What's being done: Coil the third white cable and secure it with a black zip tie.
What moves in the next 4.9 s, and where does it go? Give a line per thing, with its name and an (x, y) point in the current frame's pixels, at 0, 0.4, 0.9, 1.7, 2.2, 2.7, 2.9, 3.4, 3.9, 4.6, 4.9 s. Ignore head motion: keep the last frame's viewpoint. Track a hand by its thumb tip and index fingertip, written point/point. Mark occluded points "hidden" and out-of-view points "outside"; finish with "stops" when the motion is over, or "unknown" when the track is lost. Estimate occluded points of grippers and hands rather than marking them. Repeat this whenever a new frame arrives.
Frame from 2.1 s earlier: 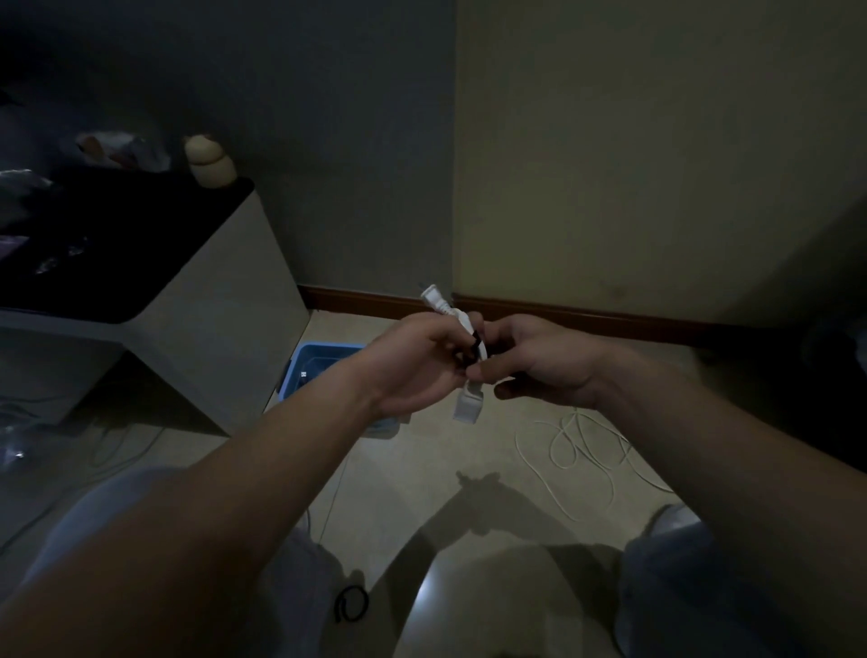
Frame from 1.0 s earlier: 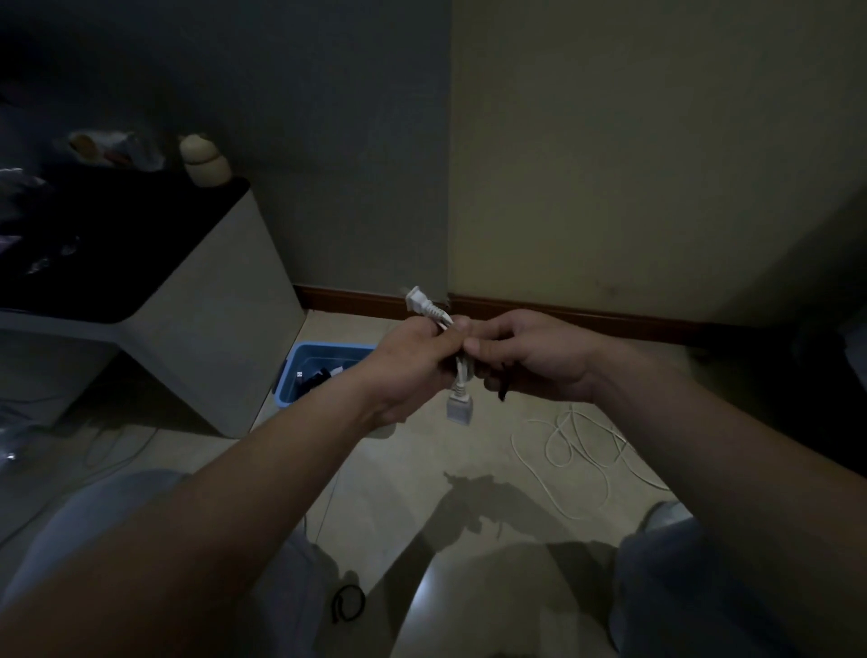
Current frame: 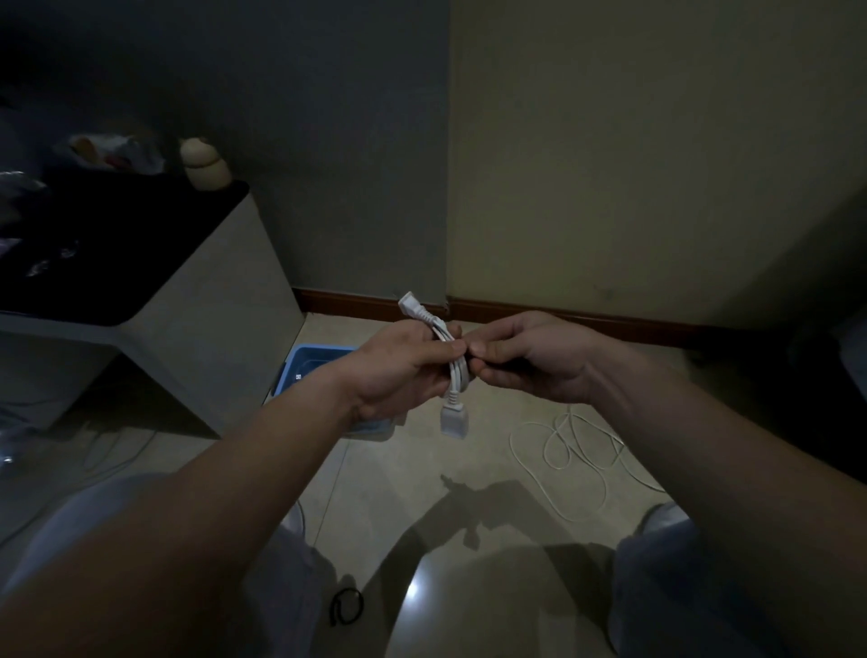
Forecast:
white power cable: (455, 357) (459, 358) (454, 356) (451, 356) (455, 355) (454, 360) (455, 360) (459, 351) (464, 335) (444, 335) (446, 335)
black cable tie: (469, 354) (474, 351) (470, 351) (465, 347) (449, 337) (450, 348) (450, 346) (450, 331) (449, 327) (439, 346) (429, 344)
left hand: (466, 350)/(488, 354) (467, 355)/(477, 360) (463, 350)/(464, 352) (461, 355)/(480, 339) (470, 346)/(495, 328) (465, 353)/(485, 327) (465, 353)/(485, 331) (461, 342)/(489, 322) (455, 347)/(481, 325) (436, 304)/(462, 316) (441, 321)/(470, 314)
right hand: (469, 353)/(452, 349) (475, 349)/(467, 336) (474, 348)/(475, 333) (480, 343)/(469, 331) (465, 348)/(464, 327) (464, 358)/(468, 340) (465, 358)/(457, 343) (463, 343)/(441, 331) (467, 329)/(449, 319) (446, 348)/(441, 328) (448, 348)/(443, 324)

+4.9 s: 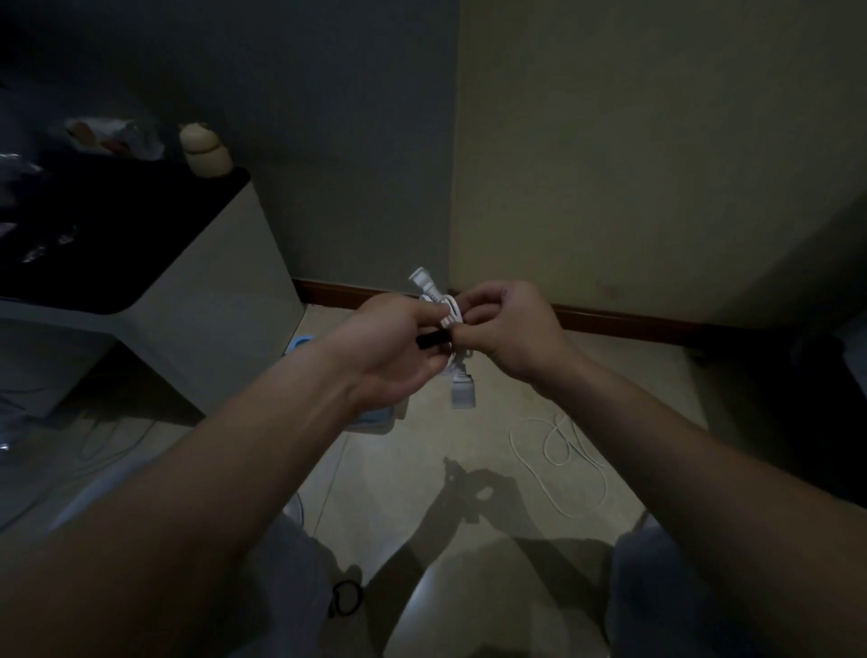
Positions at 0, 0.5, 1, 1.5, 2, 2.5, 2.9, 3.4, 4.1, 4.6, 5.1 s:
white power cable: (452, 330) (444, 326) (451, 320) (450, 323) (460, 326) (459, 332) (453, 331) (447, 332) (445, 333) (393, 315) (335, 338)
black cable tie: (435, 338) (429, 333) (457, 316) (456, 321) (457, 324) (458, 325) (460, 324) (452, 325) (449, 321) (390, 303) (328, 322)
left hand: (449, 315)/(478, 308) (435, 309)/(447, 311) (452, 316)/(448, 309) (451, 318)/(447, 313) (453, 327)/(448, 311) (462, 327)/(449, 310) (449, 325)/(437, 313) (444, 328)/(439, 311) (457, 327)/(450, 313) (381, 306)/(378, 301) (324, 326)/(317, 329)
right hand: (454, 342)/(450, 318) (448, 334)/(447, 314) (460, 316)/(453, 303) (459, 321)/(453, 307) (457, 330)/(464, 315) (463, 329)/(465, 316) (462, 332)/(467, 317) (459, 328)/(448, 318) (452, 328)/(461, 315) (399, 305)/(393, 295) (331, 339)/(327, 315)

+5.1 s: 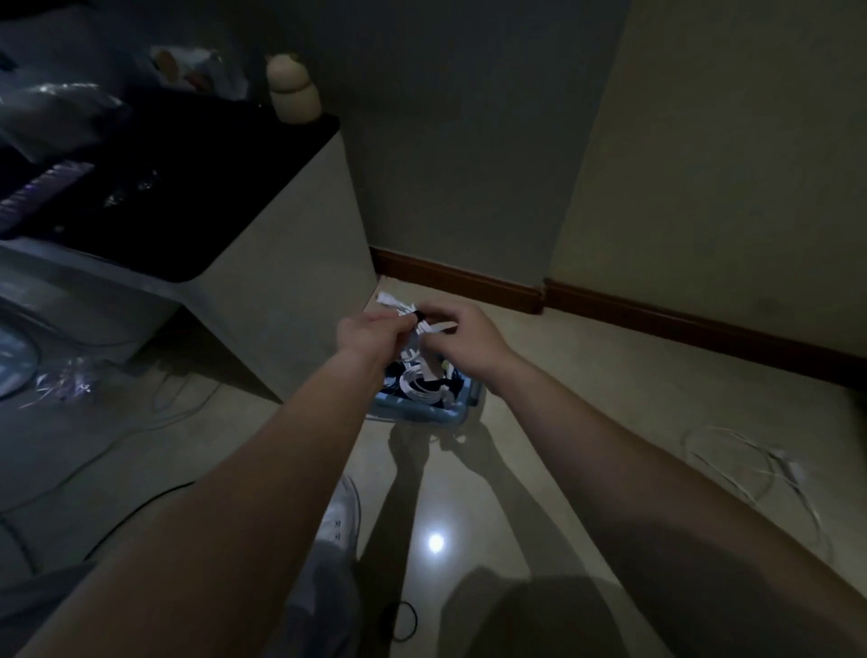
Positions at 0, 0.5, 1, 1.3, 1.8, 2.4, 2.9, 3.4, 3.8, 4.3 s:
white power cable: (419, 330) (394, 367) (397, 368) (401, 362) (410, 361) (392, 365) stops
white power cable: (752, 475) (752, 475) (752, 475) (752, 475) (752, 475) (752, 475) (752, 475) (722, 488) (719, 469) (685, 483)
left hand: (413, 322)/(405, 324) (389, 341)/(376, 345) (382, 366)/(395, 360) (394, 368)/(391, 360) (397, 353)/(399, 359) (630, 448)/(620, 455) (724, 467)/(720, 465) (707, 461)/(702, 461) (708, 451)/(701, 443) (668, 461)/(665, 466)
right hand: (421, 340)/(419, 309) (399, 363)/(384, 344) (407, 353)/(398, 340) (412, 371)/(403, 375) (446, 350)/(433, 348) (709, 482)/(696, 465) (780, 509)/(805, 497) (783, 503)/(787, 507) (725, 473)/(711, 483) (765, 503)/(780, 513)

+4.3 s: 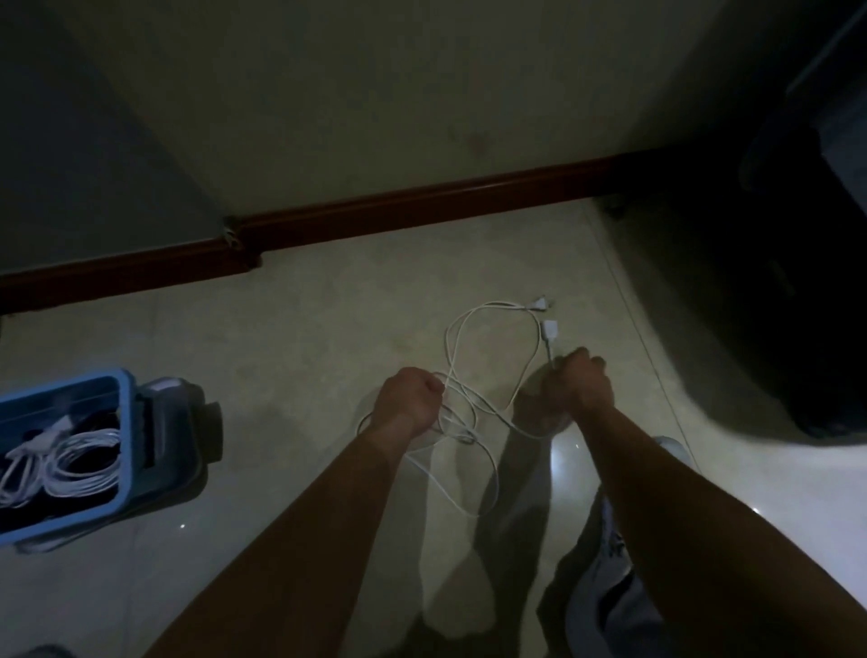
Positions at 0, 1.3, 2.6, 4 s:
white power cable: (471, 393) (112, 287) outside outside

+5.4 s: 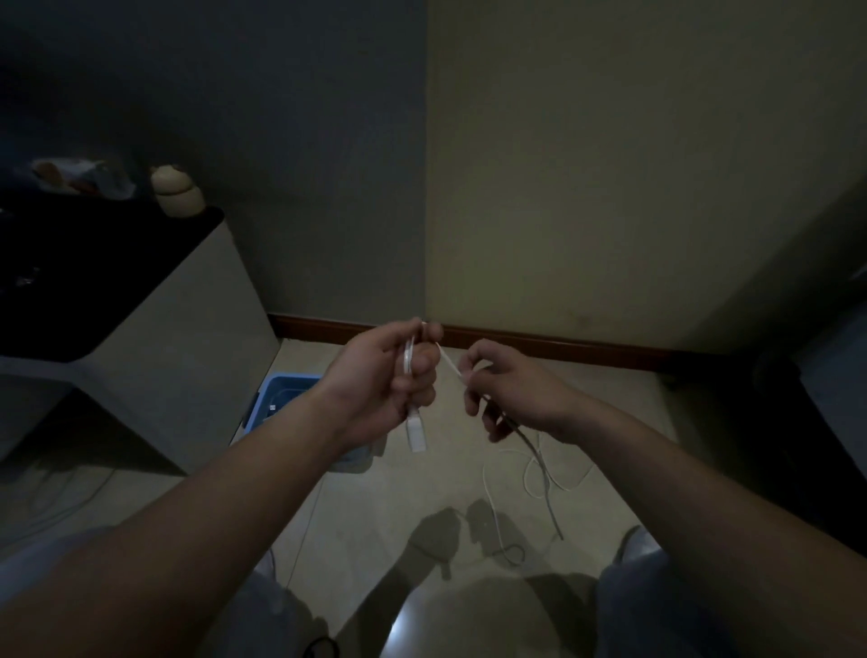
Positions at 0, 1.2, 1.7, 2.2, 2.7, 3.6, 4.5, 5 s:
white power cable: (410, 364) (433, 380) (407, 363) (398, 354) (444, 380) (393, 341) (442, 388) (397, 346)
left hand: (423, 324)/(438, 338) (442, 321)/(476, 385) (404, 308)/(433, 319) (372, 284)/(412, 314) (433, 307)/(493, 380) (363, 276)/(416, 298) (452, 324)/(485, 403) (374, 291)/(407, 314)
right hand: (465, 375)/(463, 378) (465, 340)/(469, 355) (452, 375)/(447, 389) (439, 388)/(436, 402) (471, 335)/(487, 346) (440, 389)/(435, 408) (460, 359)/(487, 354) (451, 385)/(448, 412)

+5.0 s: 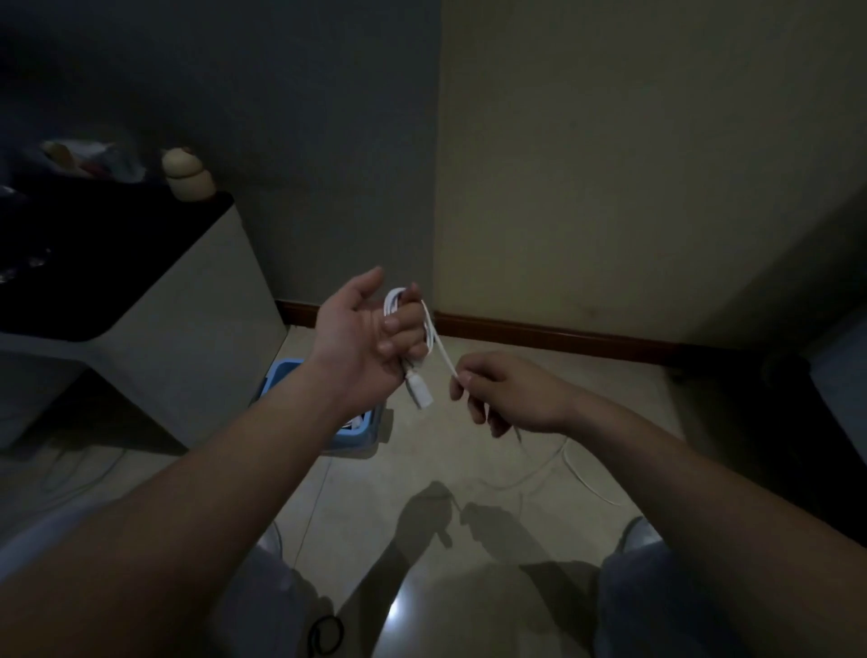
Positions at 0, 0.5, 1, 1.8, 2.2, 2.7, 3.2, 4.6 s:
white power cable: (408, 330) (418, 342) (457, 366) (389, 322) (412, 318) (447, 356) (442, 338) (463, 332)
left hand: (386, 274)/(419, 298) (403, 278)/(446, 322) (461, 303)/(494, 378) (352, 259)/(407, 284) (444, 287)/(455, 329) (466, 324)/(466, 372) (435, 282)/(449, 316) (480, 298)/(478, 352)
right hand: (461, 370)/(457, 397) (453, 379)/(443, 393) (487, 334)/(493, 328) (453, 399)/(437, 399) (445, 371)/(438, 382) (466, 340)/(507, 350) (486, 331)/(484, 357) (495, 305)/(494, 322)

